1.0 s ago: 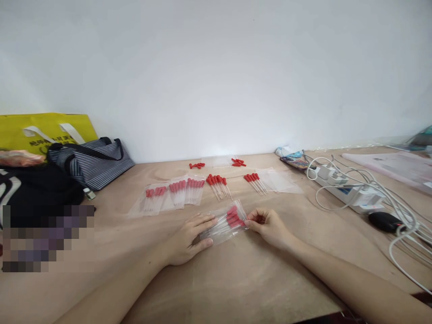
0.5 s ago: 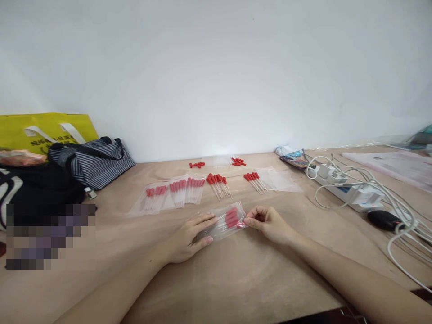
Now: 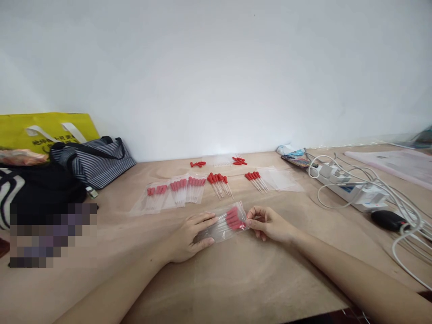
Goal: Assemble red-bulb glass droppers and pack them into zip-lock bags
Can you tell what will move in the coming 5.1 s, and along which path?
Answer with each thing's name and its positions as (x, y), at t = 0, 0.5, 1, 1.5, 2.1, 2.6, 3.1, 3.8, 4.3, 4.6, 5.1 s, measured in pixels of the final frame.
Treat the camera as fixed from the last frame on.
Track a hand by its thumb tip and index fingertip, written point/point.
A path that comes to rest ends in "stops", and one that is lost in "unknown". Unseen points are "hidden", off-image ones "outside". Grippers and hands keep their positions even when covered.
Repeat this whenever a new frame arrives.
zip-lock bag of red-bulb droppers: (223, 223) (221, 225) (221, 226) (218, 229) (173, 196) (163, 198) stops
clear zip-lock bag: hidden hidden hidden hidden hidden hidden (269, 174) (207, 232) (213, 228) stops
red-bulb glass dropper: (262, 181) (262, 181) (262, 181) (262, 181) (262, 181) (262, 181) (262, 181) (262, 181) (258, 181) (256, 178) (247, 201)
left hand: (212, 241)/(219, 220) (212, 241)/(219, 222) (215, 241)/(221, 217) (222, 222)/(215, 211) (173, 191)/(163, 191) (154, 196)/(148, 192) (182, 200)/(181, 196) (201, 227)/(207, 212) (217, 252)/(228, 228) (216, 248)/(226, 230) (217, 246)/(228, 228)
right hand: (243, 222)/(250, 223) (241, 222)/(245, 218) (234, 223)/(230, 216) (236, 224)/(235, 210) (246, 199)/(244, 197) unknown

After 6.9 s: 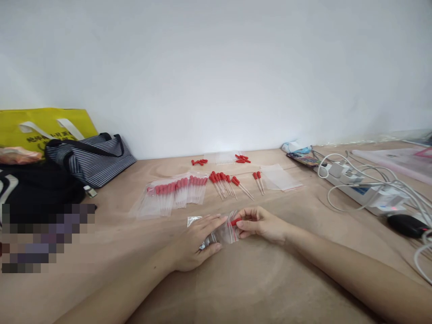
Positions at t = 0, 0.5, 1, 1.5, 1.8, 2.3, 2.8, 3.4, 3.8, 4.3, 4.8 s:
clear zip-lock bag: (215, 230) (226, 225) (223, 226) (229, 224) stops
red-bulb glass dropper: (227, 226) (236, 218) (225, 224) (229, 223) stops
red-bulb glass dropper: (261, 182) (261, 182) (261, 182) (261, 182) (261, 182) (259, 179) (262, 192) (244, 211) (232, 219) (228, 220) (228, 220)
left hand: (218, 246)/(227, 219) (214, 241)/(222, 221) stops
right hand: (236, 227)/(235, 226) (247, 221)/(244, 215) (240, 223)/(234, 226) (243, 223)/(243, 219) (256, 195)/(255, 196) (251, 182)/(255, 180) (257, 188)/(265, 173) (251, 208)/(251, 206) (244, 213)/(239, 218) (252, 188)/(253, 188) (252, 174)/(253, 169)

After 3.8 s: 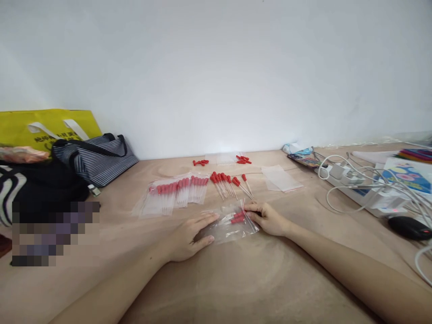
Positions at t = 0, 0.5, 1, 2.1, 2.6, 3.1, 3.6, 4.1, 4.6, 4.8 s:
red-bulb glass dropper: (247, 184) (247, 184) (254, 178) (242, 207) (232, 214) (230, 215) stops
right hand: (244, 213)/(239, 217) (252, 189)/(253, 189) (253, 175)/(253, 170) (254, 198)/(255, 197) (241, 212)/(242, 210) (243, 210)/(243, 206) (246, 214)/(242, 212) (251, 203)/(247, 203) (237, 189)/(240, 186) (234, 186)/(237, 185)

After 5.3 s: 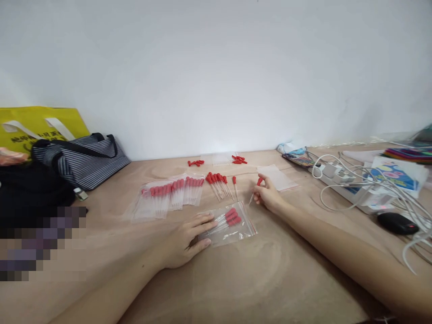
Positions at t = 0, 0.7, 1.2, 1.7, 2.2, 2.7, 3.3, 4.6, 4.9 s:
red-bulb glass dropper: (256, 191) (246, 216) (238, 226) (227, 231) (233, 230) (233, 230) (233, 230) hidden hidden
red-bulb glass dropper: (236, 188) (236, 188) (236, 188) (236, 188) (236, 188) (239, 185) (263, 205) (232, 228) hidden
right hand: (251, 189)/(257, 175) (258, 203)/(255, 204) (248, 228)/(243, 229) (243, 234)/(246, 233) (244, 194)/(246, 195) (238, 178)/(238, 174) (263, 195)/(268, 192) (241, 219)/(242, 219) (243, 219)/(237, 217)

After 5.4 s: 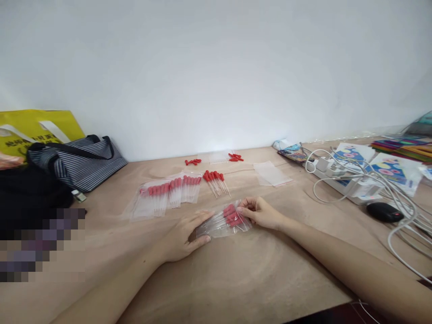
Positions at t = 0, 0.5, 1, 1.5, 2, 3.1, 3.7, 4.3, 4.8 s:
clear zip-lock bag: (221, 221) (221, 222) (224, 224) (224, 224) (223, 224) (212, 218) (165, 193) stops
clear zip-lock bag: hidden hidden hidden hidden hidden hidden (265, 173) (266, 174) (241, 172)
left hand: (209, 237)/(216, 214) (209, 239)/(215, 215) (209, 241)/(216, 218) (208, 240)/(216, 219) (208, 241)/(216, 220) (217, 210)/(212, 196) (171, 186)/(161, 178) (191, 205)/(193, 197) (190, 203)/(192, 194)
right hand: (236, 211)/(243, 215) (236, 212)/(242, 217) (244, 228)/(239, 219) (242, 231)/(241, 217) (238, 215)/(242, 221) (217, 196)/(216, 190) (269, 180)/(269, 180) (266, 181)/(270, 185) (251, 179)/(252, 183)

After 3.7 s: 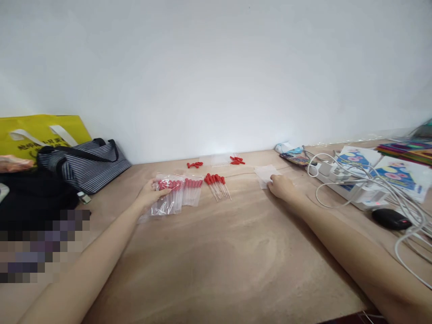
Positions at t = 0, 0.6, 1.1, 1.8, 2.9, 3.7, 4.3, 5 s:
clear zip-lock bag: (267, 176) (268, 177) (243, 175) (213, 226) stops
bunch of red-bulb glass droppers: (217, 185) (217, 185) (217, 185) (217, 185) (233, 183) stops
red-bulb glass dropper: hidden hidden hidden hidden hidden (241, 184) (250, 200) (247, 202)
left hand: (173, 189)/(164, 180) (192, 208)/(194, 200) (191, 206)/(193, 198) (209, 200)/(207, 194) (231, 187)/(227, 177) (207, 239)/(215, 220) (208, 241)/(217, 226) (209, 240)/(217, 225)
right hand: (270, 184)/(271, 183) (268, 184)/(272, 188) (252, 183)/(254, 187) (232, 195)/(233, 196) (237, 187)/(241, 182) (231, 180)/(236, 185) (244, 205)/(255, 182) (246, 196)/(251, 186)

